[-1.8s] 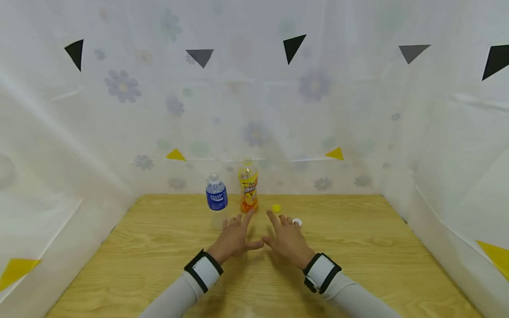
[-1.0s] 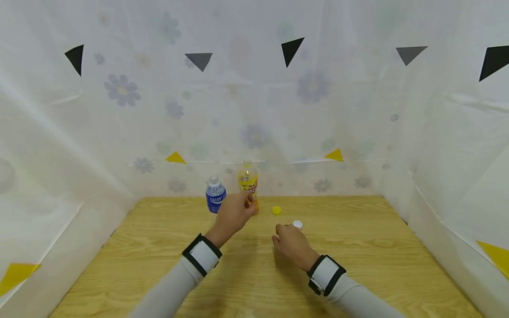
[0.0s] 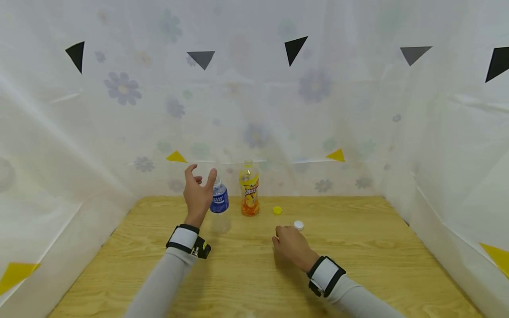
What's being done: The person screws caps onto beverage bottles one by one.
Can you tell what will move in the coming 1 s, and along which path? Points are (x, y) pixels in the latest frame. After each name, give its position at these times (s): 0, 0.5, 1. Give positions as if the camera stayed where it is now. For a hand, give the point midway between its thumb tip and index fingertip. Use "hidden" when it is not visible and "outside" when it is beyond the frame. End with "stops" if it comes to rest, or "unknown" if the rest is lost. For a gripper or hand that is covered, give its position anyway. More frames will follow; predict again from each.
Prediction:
left hand: (207, 168) (220, 190) (223, 196)

